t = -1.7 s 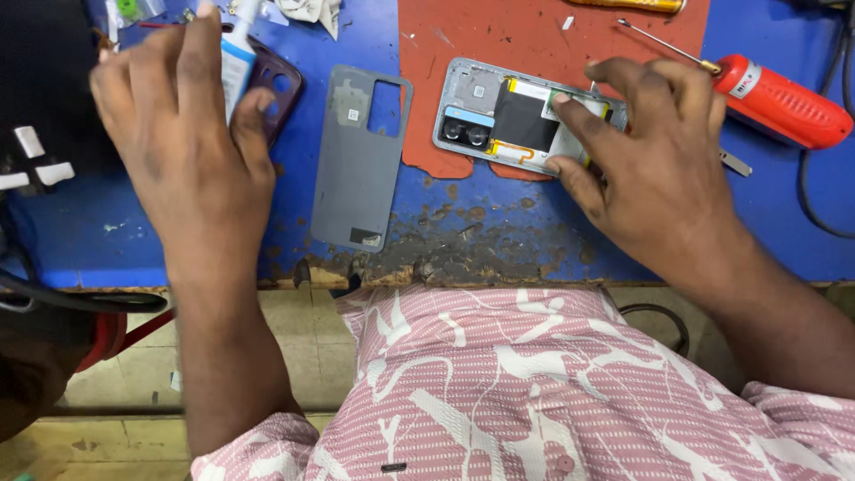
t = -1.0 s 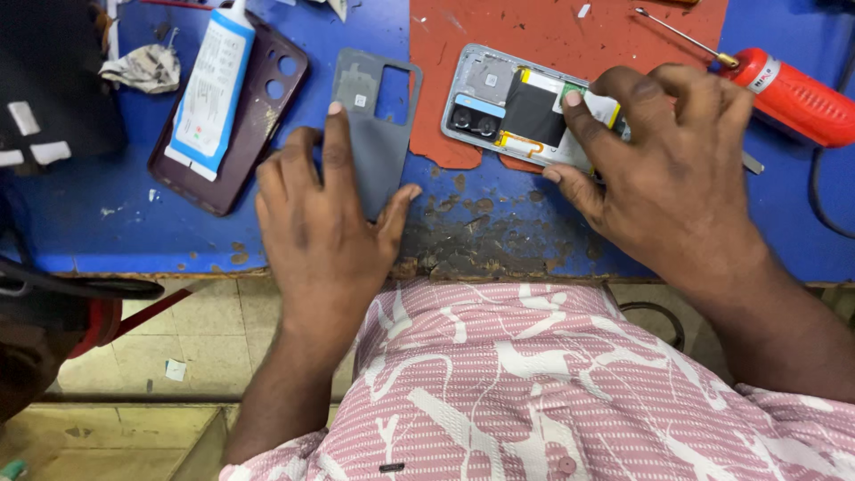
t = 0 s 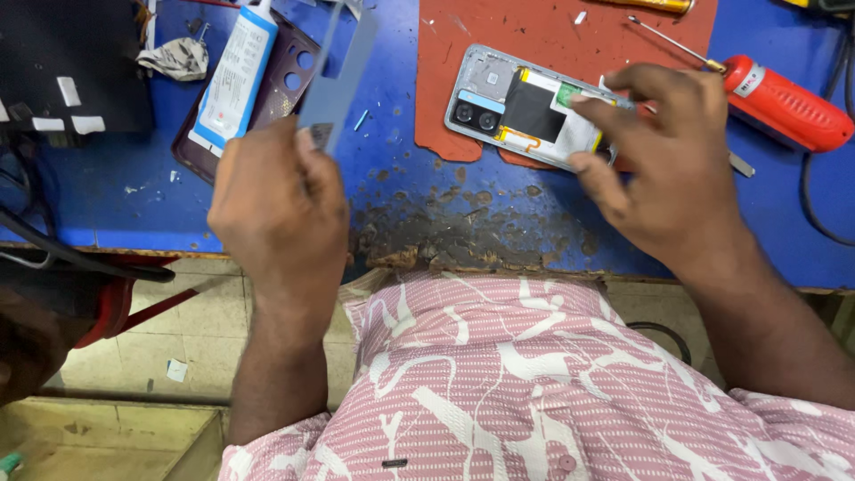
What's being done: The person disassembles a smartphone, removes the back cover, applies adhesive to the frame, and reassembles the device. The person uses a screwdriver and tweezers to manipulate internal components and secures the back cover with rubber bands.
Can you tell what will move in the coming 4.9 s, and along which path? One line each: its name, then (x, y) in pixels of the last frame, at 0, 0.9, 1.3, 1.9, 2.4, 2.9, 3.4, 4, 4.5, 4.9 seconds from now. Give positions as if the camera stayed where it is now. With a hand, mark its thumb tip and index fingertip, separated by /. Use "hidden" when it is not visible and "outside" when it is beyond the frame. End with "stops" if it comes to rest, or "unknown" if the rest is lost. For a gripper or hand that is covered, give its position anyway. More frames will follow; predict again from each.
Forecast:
light blue smartphone: (537, 112) (549, 117) (552, 121) (541, 120) (539, 121) (545, 118) (541, 120) (555, 123) (553, 120) (560, 107)
light blue phone back cover: (331, 87) (738, 46) (617, 66) (540, 120) (538, 121) (545, 118) (540, 119) (555, 122) (552, 120) hidden
left hand: (304, 129)/(303, 124) (559, 141)/(563, 83) (560, 165)/(570, 102) (431, 139)/(430, 123) (459, 135)/(464, 108) (480, 140)/(488, 85) (480, 144)/(484, 68) (486, 154)/(475, 95) (494, 156)/(470, 82) (498, 86)/(486, 48)
right hand: (581, 164)/(590, 118) (721, 117)/(767, 42) (631, 159)/(644, 75) (569, 199)/(548, 142) (564, 208)/(545, 144) (574, 181)/(515, 159) (577, 183)/(535, 149) (596, 201)/(606, 153) (593, 205)/(606, 152) (601, 156)/(615, 131)

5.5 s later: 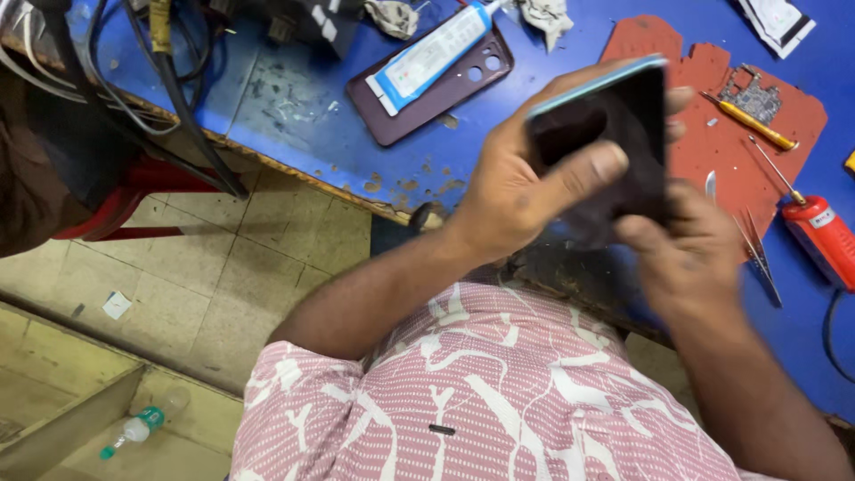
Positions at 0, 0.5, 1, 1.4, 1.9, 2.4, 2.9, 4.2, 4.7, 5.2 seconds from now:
light blue smartphone: (601, 150) (441, 182) (427, 173) (509, 190) (550, 208) (587, 135) (558, 175) (548, 134) (487, 120) (524, 128)
green rubber band: hidden hidden hidden (573, 123) (675, 142) (641, 128) (576, 146) (555, 134) (517, 147) (534, 143)
left hand: (609, 156)/(623, 80) (443, 156)/(457, 114) (436, 151)/(453, 105) (528, 179)/(551, 142) (567, 208)/(577, 175) (605, 184)/(553, 94) (554, 203)/(593, 91) (561, 141)/(548, 69) (437, 75)/(524, 39) (487, 75)/(548, 54)

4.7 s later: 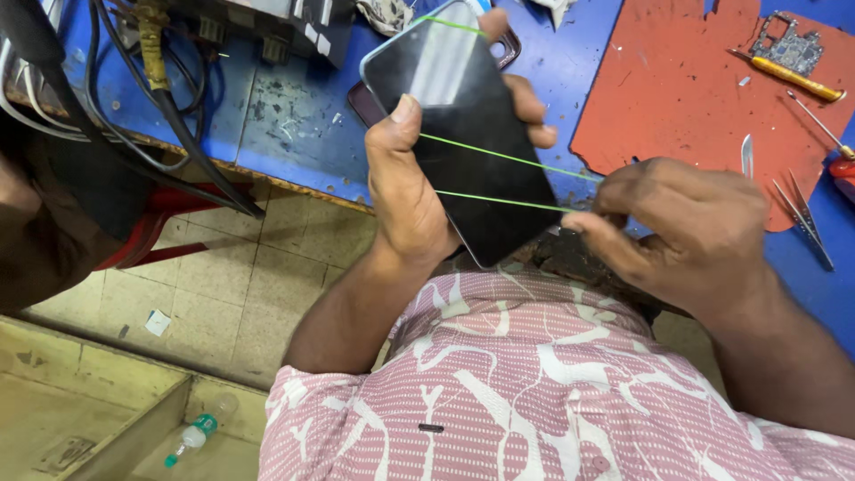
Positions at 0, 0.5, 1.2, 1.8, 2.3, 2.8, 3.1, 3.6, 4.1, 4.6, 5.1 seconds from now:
light blue smartphone: (461, 134) (499, 134) (488, 116) (467, 115) (473, 114) (671, 108) (703, 76) (725, 112) (762, 127) (781, 143) (846, 144)
blue and white glue tube: (414, 65) (414, 65) (414, 65) (414, 65) (414, 65) (414, 65) (439, 29) (485, 25) stops
maroon phone case: (363, 102) (363, 102) (363, 102) (363, 102) (363, 102) (363, 102) (453, 61) (386, 46) (450, 94) (490, 75) (593, 80)
green rubber band: (494, 155) (511, 148) (529, 170) (476, 149) (476, 118) (664, 97) (702, 68) (725, 104) (757, 121) (776, 134) (846, 136)
left hand: (404, 99)/(487, 47) (453, 91)/(514, 57) (517, 144)/(464, 41) (443, 93)/(523, 97) (464, 101)/(527, 88) (535, 133)/(500, 68) (426, 103)/(414, 96) (332, 48)/(348, 53) (390, 95)/(405, 99) (438, 100)/(425, 94) (554, 133)/(547, 127)
right hand: (568, 217)/(601, 203) (558, 220)/(581, 215) (575, 250)/(580, 240) (537, 229)/(554, 219) (586, 233)/(600, 200) (711, 187)/(647, 112) (826, 121)/(687, 66) (802, 125)/(685, 95) outside/(715, 108) outside/(742, 120) outside/(811, 111)

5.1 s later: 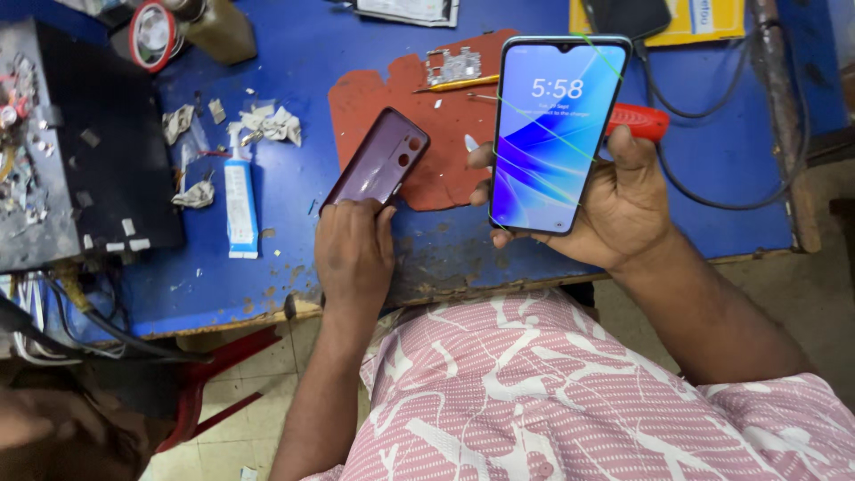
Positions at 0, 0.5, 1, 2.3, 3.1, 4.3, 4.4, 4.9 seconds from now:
light blue smartphone: (553, 134) (588, 124) (520, 70) (464, 67) (455, 78) stops
maroon phone case: (377, 167) (396, 155) (404, 163) hidden hidden hidden hidden hidden
green rubber band: (548, 128) (582, 118) (523, 66) (466, 71) (457, 77) stops
left hand: (390, 208)/(378, 209) (399, 191)/(385, 186) (379, 85)/(364, 86) (400, 79)/(466, 76) (395, 79)/(459, 58) (396, 85)/(453, 66) stops
right hand: (638, 127)/(521, 117) (670, 120)/(550, 107) (613, 39)/(486, 57) (490, 132)/(484, 56) (517, 94)/(521, 55) (508, 99)/(512, 70) (508, 98)/(513, 70) (512, 95)/(521, 68)

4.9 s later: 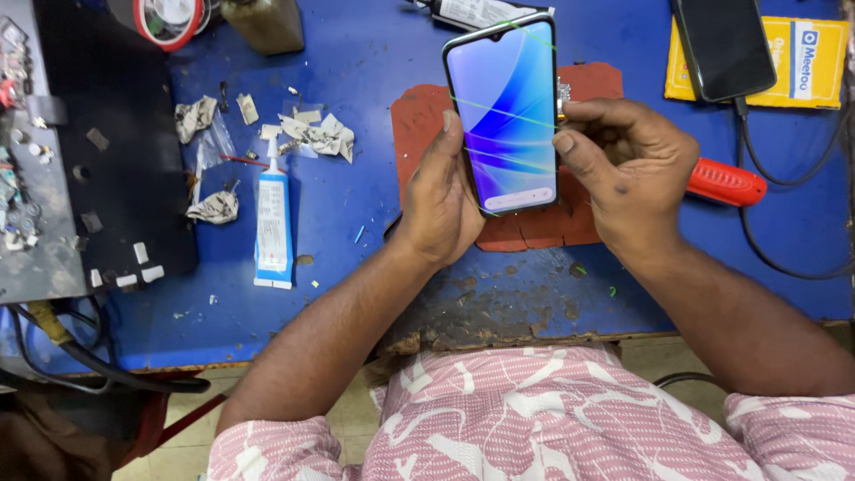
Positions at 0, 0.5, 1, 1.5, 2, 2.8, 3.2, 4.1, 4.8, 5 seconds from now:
light blue smartphone: (504, 115) (515, 117) (517, 137) (521, 142) (524, 146) (491, 114) (500, 120) (519, 142) (529, 147) (527, 147)
green rubber band: (504, 112) (514, 112) (515, 130) (521, 138) (522, 143) (492, 108) (499, 107) (517, 138) (527, 147) (524, 145)
left hand: (443, 114)/(503, 103) (450, 114)/(522, 107) (445, 110)/(552, 149) (453, 116)/(556, 164) (456, 117)/(557, 163) (425, 105)/(522, 115) (437, 116)/(507, 119) (451, 116)/(553, 158) (459, 120)/(560, 163) (457, 121)/(560, 163)
right hand: (560, 137)/(573, 110) (564, 135)/(582, 116) (582, 135)/(573, 138) (584, 152)/(586, 163) (584, 156)/(588, 168) (539, 188)/(541, 107) (527, 171)/(547, 96) (583, 145)/(582, 154) (588, 159)/(595, 169) (589, 158)/(594, 168)

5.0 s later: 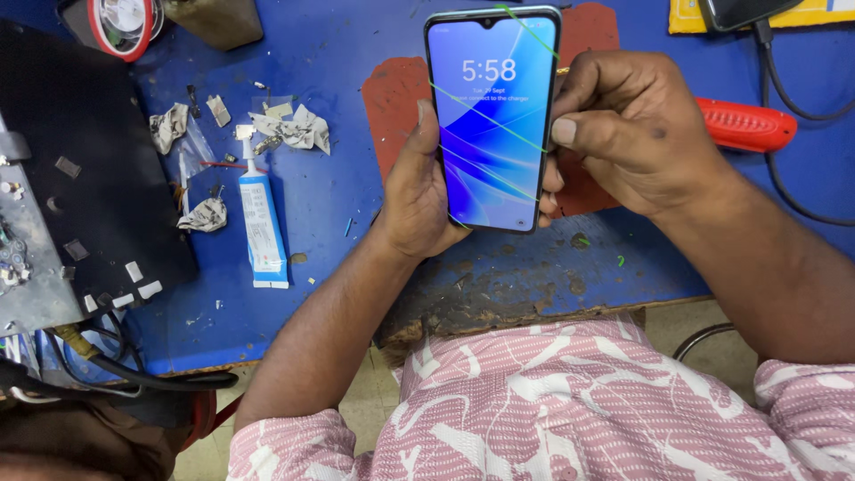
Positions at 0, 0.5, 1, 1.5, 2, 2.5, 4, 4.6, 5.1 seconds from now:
light blue smartphone: (493, 120) (496, 119) (494, 122) (495, 118) (492, 119) (492, 121) (428, 82) (477, 99) (478, 109)
green rubber band: (489, 119) (490, 116) (490, 116) (488, 115) (488, 113) (489, 117) (429, 75) (467, 99) (482, 111)
left hand: (413, 102)/(537, 133) (414, 100)/(534, 133) (415, 101)/(533, 137) (412, 100)/(534, 133) (415, 97)/(533, 133) (413, 98)/(534, 138) (357, 94)/(468, 72) (340, 102)/(436, 58) (347, 85)/(448, 58)
right hand: (563, 125)/(571, 135) (565, 126)/(571, 131) (562, 125)/(571, 129) (564, 126)/(570, 134) (560, 126)/(570, 129) (555, 128)/(568, 134) (540, 111)/(533, 83) (506, 158)/(537, 46) (507, 162)/(522, 64)

